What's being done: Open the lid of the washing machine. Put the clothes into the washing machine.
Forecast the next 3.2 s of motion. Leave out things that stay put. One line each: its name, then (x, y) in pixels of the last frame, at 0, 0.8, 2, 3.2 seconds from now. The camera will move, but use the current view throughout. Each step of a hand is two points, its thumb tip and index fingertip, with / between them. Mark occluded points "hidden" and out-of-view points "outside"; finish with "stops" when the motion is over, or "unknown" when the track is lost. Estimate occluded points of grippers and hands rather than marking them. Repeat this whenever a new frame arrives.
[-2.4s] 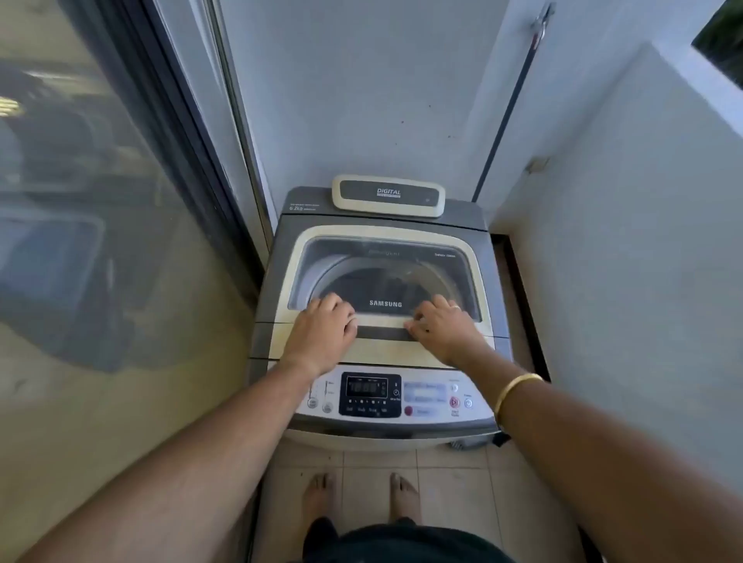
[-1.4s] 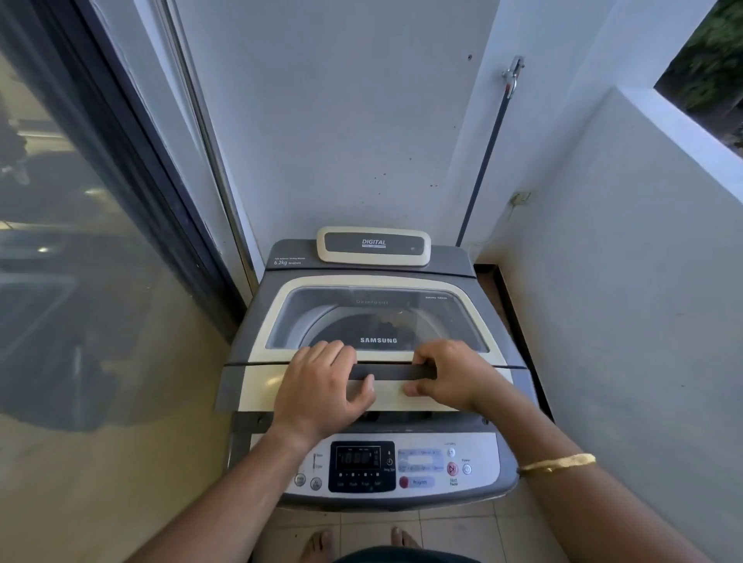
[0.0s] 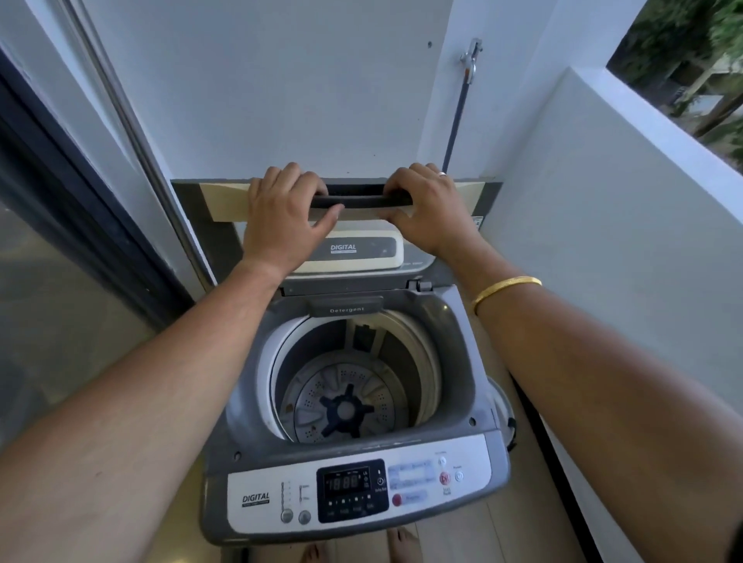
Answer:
brown garment: hidden (552, 395) (456, 415) (608, 324)
left hand: (336, 203)/(314, 198) (551, 269)/(547, 270) (462, 413)/(466, 413) (578, 255)/(585, 217)
right hand: (383, 209)/(390, 195) (587, 261)/(585, 264) (478, 416)/(474, 416) (620, 271)/(591, 247)

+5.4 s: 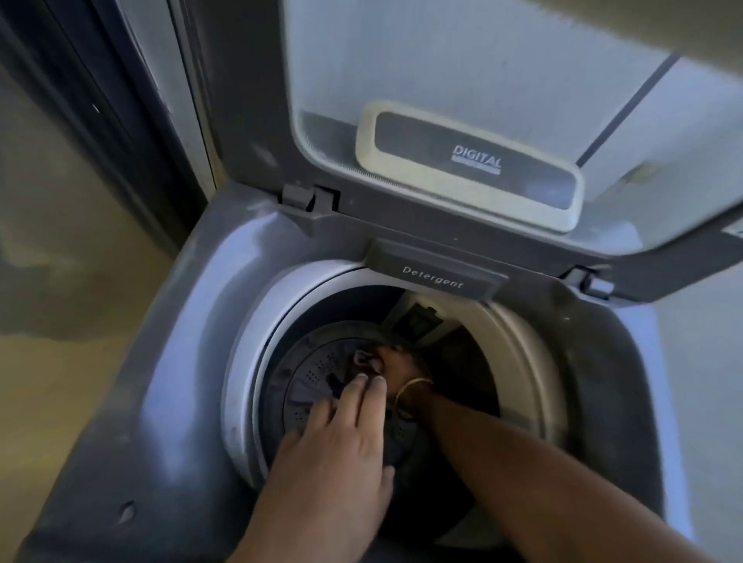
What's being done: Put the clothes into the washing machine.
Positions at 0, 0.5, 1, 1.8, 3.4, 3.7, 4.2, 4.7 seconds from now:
beige garment with black tag: hidden hidden hidden outside (469, 453) (518, 453) outside outside
left hand: (407, 432)/(391, 342) (410, 446)/(384, 349) (397, 443)/(381, 350) (741, 430)/(732, 377) (474, 453)/(458, 456) (540, 461)/(542, 471) outside outside

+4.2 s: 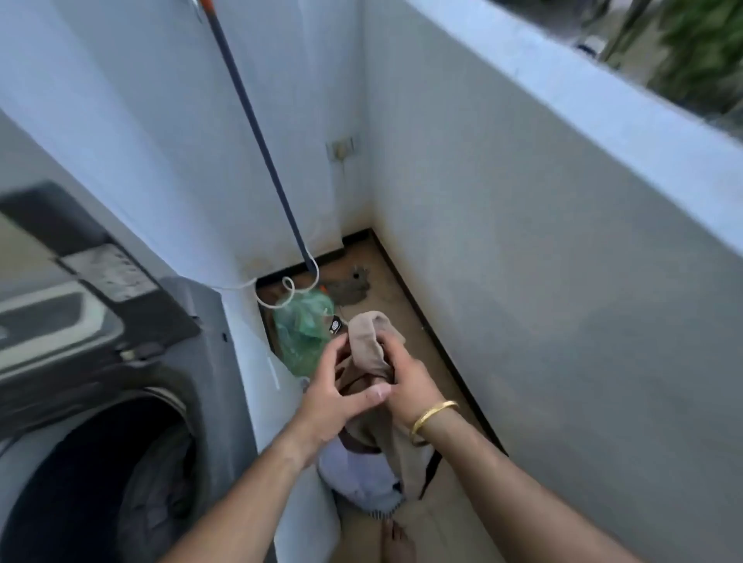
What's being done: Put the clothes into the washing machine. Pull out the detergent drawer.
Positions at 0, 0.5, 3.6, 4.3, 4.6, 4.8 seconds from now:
beige garment with black tag: (377, 389) (92, 450) (186, 484) hidden hidden hidden
left hand: (391, 392)/(360, 338) (77, 411)/(45, 361) (129, 480)/(137, 483) outside/(8, 432) outside/(40, 405) outside/(47, 403)
right hand: (374, 382)/(361, 336) (120, 380)/(38, 314) (178, 458)/(188, 416) (79, 393)/(80, 410) (70, 388)/(98, 394) (72, 388)/(101, 390)

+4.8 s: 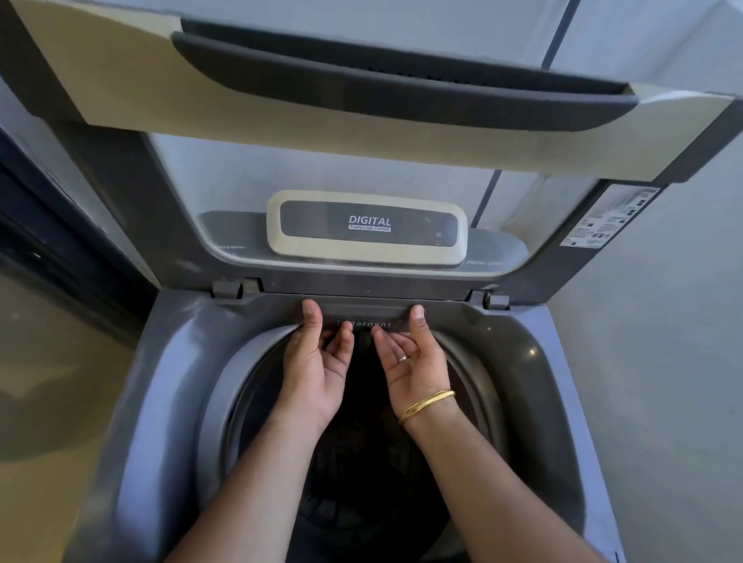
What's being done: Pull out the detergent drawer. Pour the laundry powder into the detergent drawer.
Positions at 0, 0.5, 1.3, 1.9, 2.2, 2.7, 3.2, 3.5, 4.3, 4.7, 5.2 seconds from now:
grey detergent drawer: (363, 319) (364, 318) (365, 335) (355, 331) stops
left hand: (313, 303)/(329, 306) (313, 299)/(330, 307) (313, 334)/(333, 343) (327, 366)/(341, 378) (442, 371)/(444, 376) outside unknown
right hand: (413, 307)/(400, 318) (411, 306)/(403, 320) (416, 344)/(402, 353) (432, 365)/(413, 380) (527, 371)/(517, 367) outside unknown

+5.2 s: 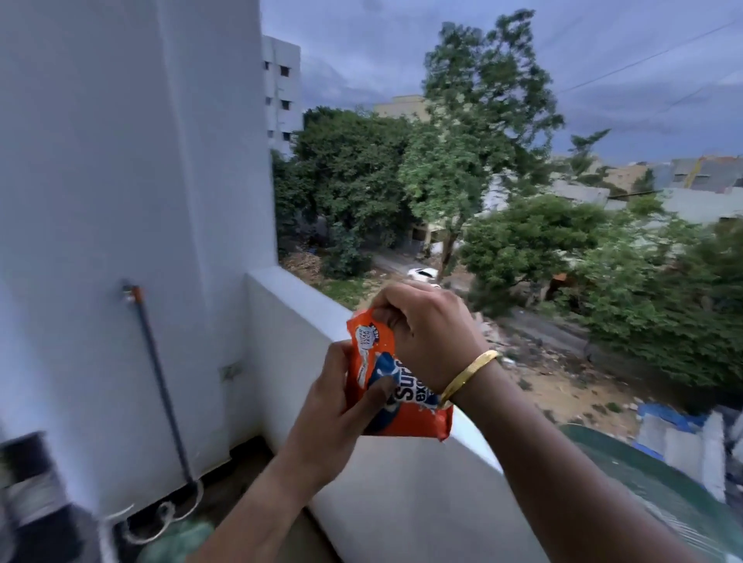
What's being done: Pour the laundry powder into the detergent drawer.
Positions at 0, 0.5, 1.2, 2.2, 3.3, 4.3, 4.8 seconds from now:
orange laundry powder packet: (397, 383) outside outside outside outside outside outside
left hand: (394, 369)/(372, 355) outside outside outside outside outside outside
right hand: (386, 306)/(382, 314) outside outside outside outside outside outside

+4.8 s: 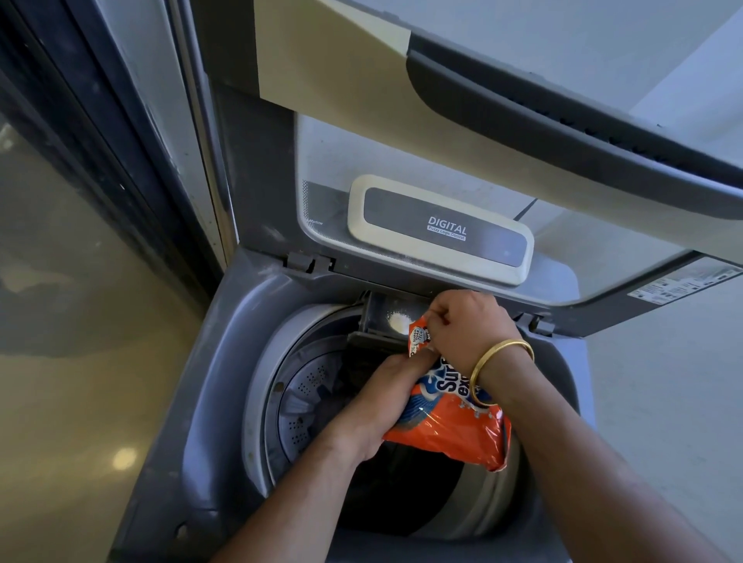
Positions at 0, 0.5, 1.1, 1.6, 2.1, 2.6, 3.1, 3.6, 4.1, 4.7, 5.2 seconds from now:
orange laundry powder packet: (448, 404) (447, 403) (447, 405) (448, 411) (632, 433) hidden hidden hidden hidden hidden hidden
left hand: (431, 339)/(456, 364) (432, 338)/(455, 365) (435, 343)/(455, 369) (443, 352)/(456, 372) (675, 420)/(613, 368) unknown
right hand: (433, 309)/(432, 323) (434, 310)/(432, 323) (440, 316)/(435, 331) (446, 320)/(441, 331) (657, 373)/(656, 373) unknown

